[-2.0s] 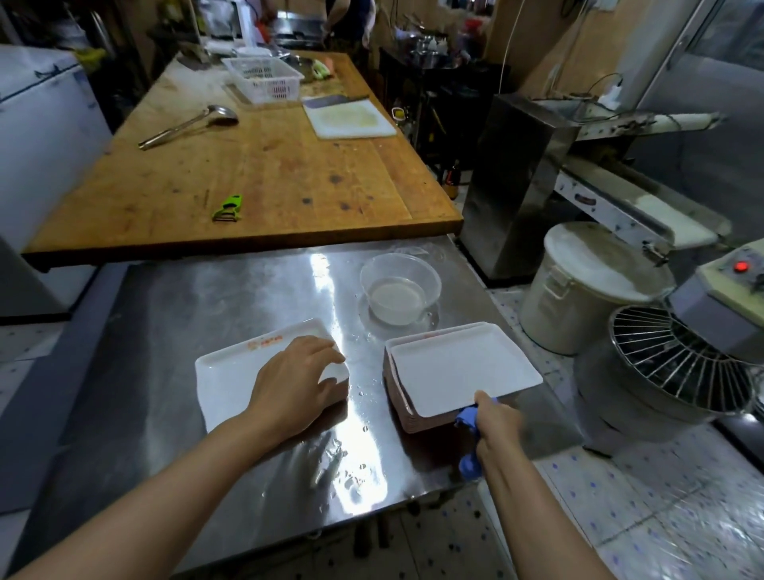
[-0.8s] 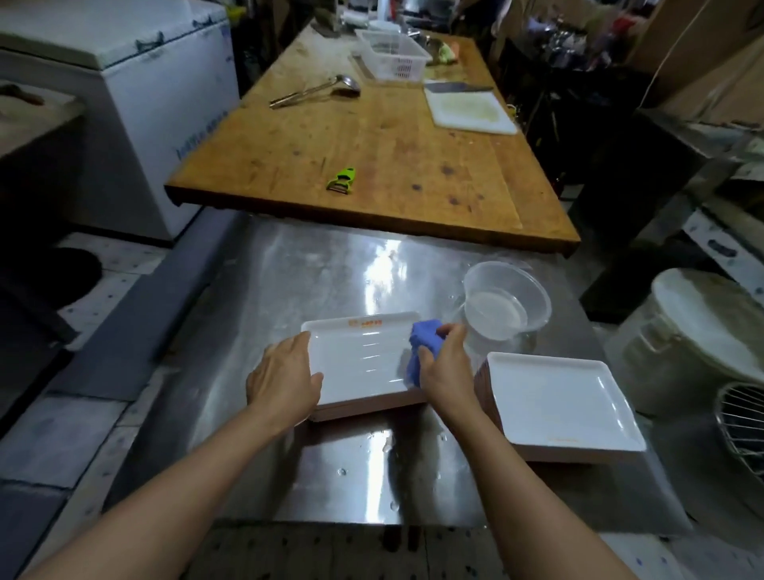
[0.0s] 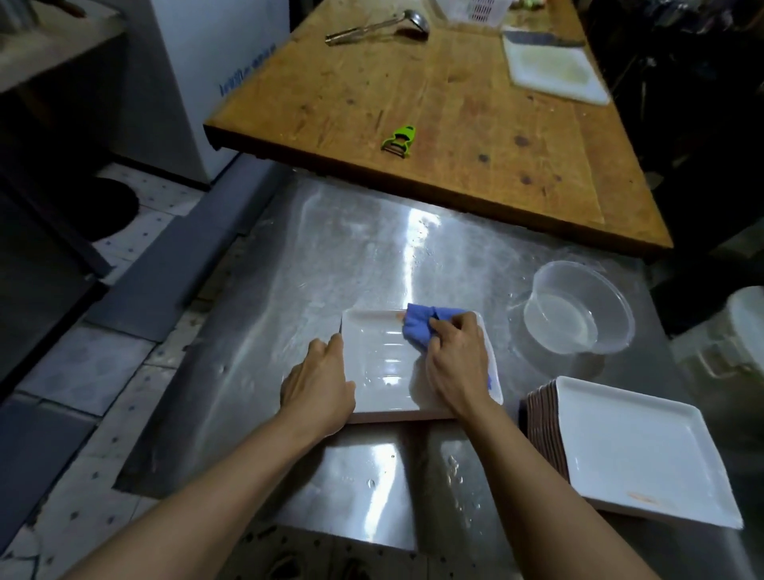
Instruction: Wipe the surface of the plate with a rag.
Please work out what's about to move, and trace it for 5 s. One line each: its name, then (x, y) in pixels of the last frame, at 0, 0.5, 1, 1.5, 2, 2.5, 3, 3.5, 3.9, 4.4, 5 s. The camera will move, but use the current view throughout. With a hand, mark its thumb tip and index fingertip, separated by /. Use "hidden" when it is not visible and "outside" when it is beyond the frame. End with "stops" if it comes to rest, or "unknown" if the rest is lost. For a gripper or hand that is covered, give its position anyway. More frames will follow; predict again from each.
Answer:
blue rag: (427, 325) (351, 327) (361, 384) (429, 385) (424, 332) (422, 377) (515, 370) (552, 403) (593, 381) (668, 216) (656, 233)
white rectangular plate with red underside: (417, 361) (417, 361) (417, 361) (417, 361) (417, 361) (417, 361) (417, 361) (427, 366) (471, 357) (530, 379) (531, 329)
left hand: (349, 377)/(346, 337) (350, 380)/(347, 348) (329, 374)/(355, 353) (340, 366)/(337, 343) (343, 363)/(343, 344) (338, 365)/(345, 352) (401, 381)/(392, 349) (421, 403)/(418, 410) (471, 345)/(455, 342) (492, 297)/(512, 325) (461, 255)/(486, 289)
right hand: (439, 332)/(434, 327) (352, 335)/(350, 321) (382, 394)/(349, 388) (452, 405)/(425, 384) (434, 349)/(424, 320) (438, 386)/(416, 371) (538, 390)/(522, 367) (569, 410)/(558, 387) (608, 393)/(597, 360) (685, 224)/(703, 171) (698, 218)/(669, 176)

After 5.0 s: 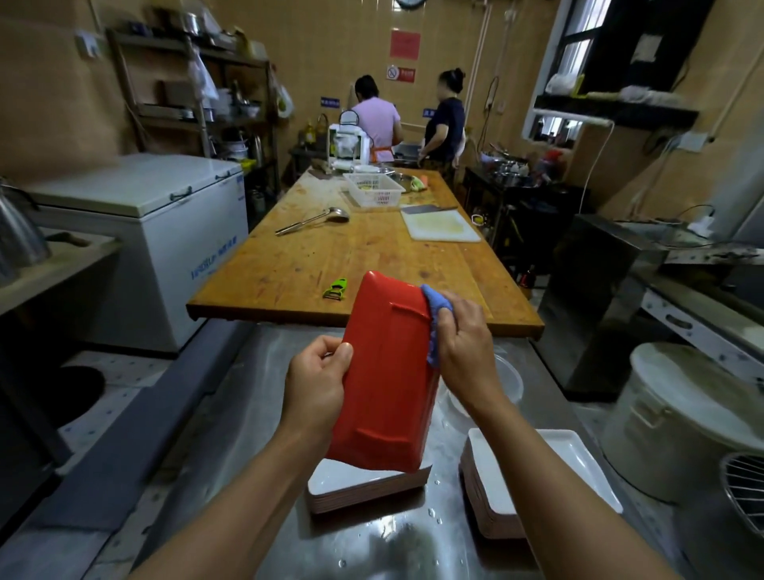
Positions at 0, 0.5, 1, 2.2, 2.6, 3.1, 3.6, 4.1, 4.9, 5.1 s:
blue rag: (436, 316) (431, 335) (479, 346) (462, 355) (372, 350) (409, 325) (459, 367) (514, 416) (674, 515) (672, 529)
white rectangular plate with red underside: (387, 371) (380, 338) (404, 337) (410, 341) (419, 349) (386, 354) (397, 365) (426, 367) (549, 461) (541, 460)
left hand: (344, 342)/(357, 354) (339, 320)/(347, 329) (355, 303)/(379, 307) (358, 328)/(372, 329) (357, 328)/(383, 327) (355, 347)/(373, 342) (353, 361)/(363, 349) (377, 376)/(387, 358) (543, 471)/(540, 481) (503, 462)/(512, 468)
right hand: (444, 306)/(433, 291) (425, 345)/(433, 312) (466, 347)/(465, 320) (469, 371)/(467, 359) (384, 376)/(377, 346) (417, 336)/(415, 313) (463, 385)/(465, 363) (515, 426)/(518, 413) (630, 467)/(646, 487) (633, 487)/(646, 501)

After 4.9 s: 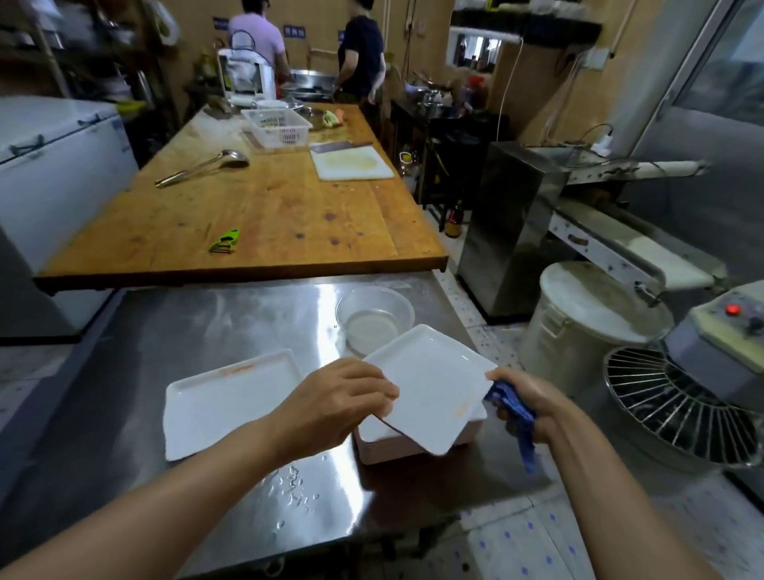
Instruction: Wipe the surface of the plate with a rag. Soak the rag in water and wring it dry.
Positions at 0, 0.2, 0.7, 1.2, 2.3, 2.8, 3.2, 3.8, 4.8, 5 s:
blue rag: (514, 415) (515, 427) (491, 448) (491, 450) (387, 325) (347, 287) (359, 263) (381, 242) (374, 261) (375, 265)
left hand: (382, 399)/(380, 409) (363, 395)/(366, 400) (342, 395)/(364, 395) (401, 433)/(390, 428) (378, 327)/(368, 328) (313, 261)/(299, 273) (326, 264)/(325, 270) (350, 256)/(357, 270) (383, 265)/(385, 263) (371, 279)/(370, 268)
right hand: (484, 379)/(493, 394) (487, 396)/(495, 406) (479, 418)/(480, 430) (472, 416)/(474, 427) (403, 343)/(389, 298) (396, 279)/(391, 274) (391, 231)/(380, 225) (401, 195)/(387, 194) (375, 252)/(371, 248) (370, 256)/(373, 251)

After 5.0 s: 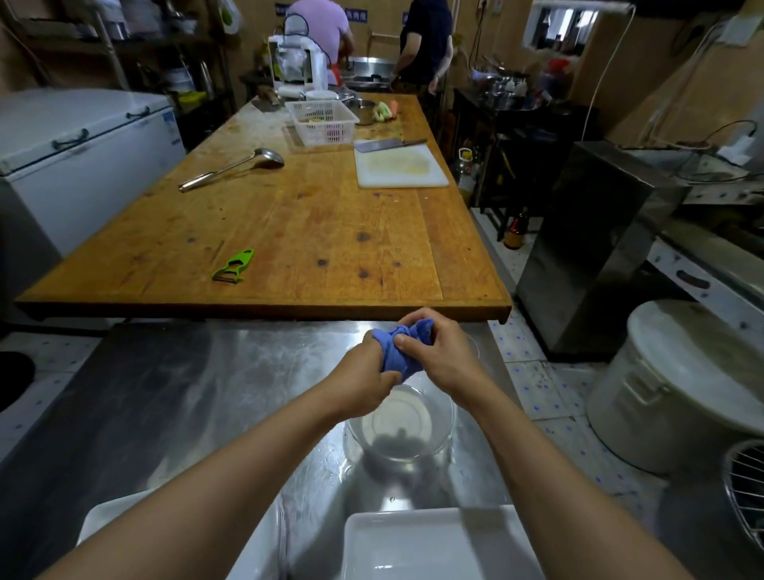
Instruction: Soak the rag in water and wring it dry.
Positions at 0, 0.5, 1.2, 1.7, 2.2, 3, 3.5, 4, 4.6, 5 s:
blue rag: (401, 349) (403, 358) (398, 363) (396, 386) (398, 379) (400, 374) (400, 390) (399, 381) (397, 370) (392, 375)
left hand: (394, 369)/(394, 350) (397, 366)/(405, 370) (416, 379)/(407, 383) (404, 388)/(390, 395) (403, 386)/(401, 399) (408, 383)/(403, 402) (395, 386)/(389, 376) (399, 384)/(390, 374) (391, 382)/(371, 380) (391, 389)/(382, 384)
right hand: (394, 337)/(399, 329) (410, 333)/(395, 338) (389, 333)/(399, 360) (396, 366)/(397, 379) (396, 354)/(394, 371) (386, 345)/(401, 371) (402, 391)/(398, 384) (403, 384)/(397, 384) (402, 349)/(392, 356) (395, 356)/(378, 365)

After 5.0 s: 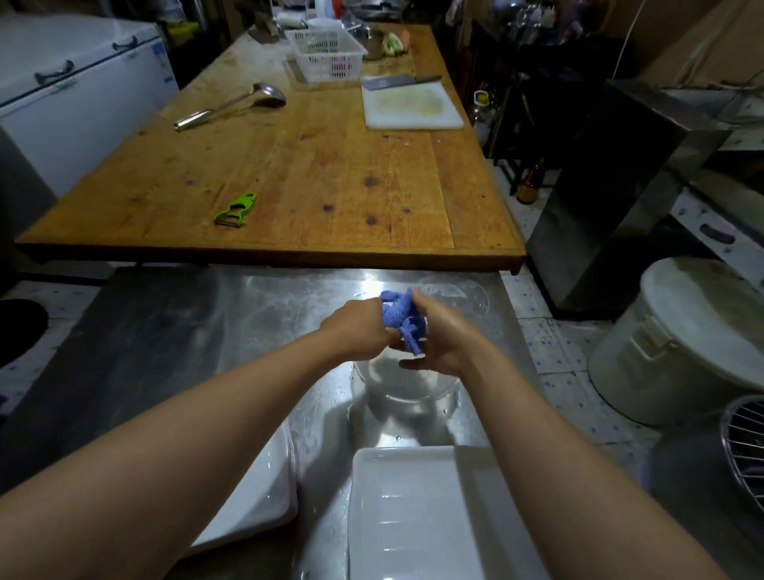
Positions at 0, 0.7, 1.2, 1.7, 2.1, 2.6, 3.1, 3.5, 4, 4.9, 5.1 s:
blue rag: (402, 318) (395, 308) (257, 344) outside outside outside (43, 485) (85, 509) (85, 491) (25, 534) (68, 478)
left hand: (401, 332)/(392, 327) (376, 300)/(391, 294) (214, 283)/(237, 303) outside outside outside outside outside outside outside/(40, 458) (24, 450)/(48, 428)
right hand: (405, 299)/(388, 309) (411, 297)/(402, 279) (266, 248)/(246, 245) outside outside outside (213, 424)/(195, 426) (213, 459)/(202, 389) (230, 424)/(226, 375) (20, 466)/(11, 466) (123, 434)/(114, 425)

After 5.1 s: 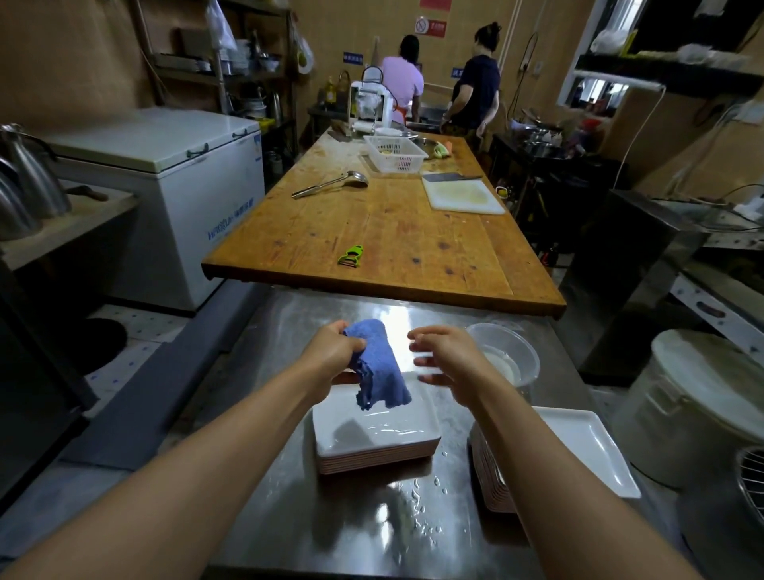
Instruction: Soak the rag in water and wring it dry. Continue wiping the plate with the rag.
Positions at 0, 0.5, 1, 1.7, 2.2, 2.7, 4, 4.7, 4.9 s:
blue rag: (376, 365) (414, 370) (402, 413) (331, 392) (334, 428) (390, 430) (347, 415) (410, 387) (408, 395)
left hand: (360, 346)/(366, 339) (349, 380)/(359, 366) (315, 434)/(308, 411) (319, 435)/(325, 400) (309, 440)/(324, 399) (317, 425)/(316, 398) (318, 420)/(327, 402) (312, 423)/(324, 403) (311, 423)/(320, 404)
right hand: (417, 339)/(404, 338) (422, 372)/(405, 370) (414, 431)/(410, 429) (334, 401)/(328, 384) (342, 436)/(330, 437) (393, 438)/(382, 432) (344, 442)/(328, 426) (406, 403)/(402, 391) (415, 410)/(410, 405)

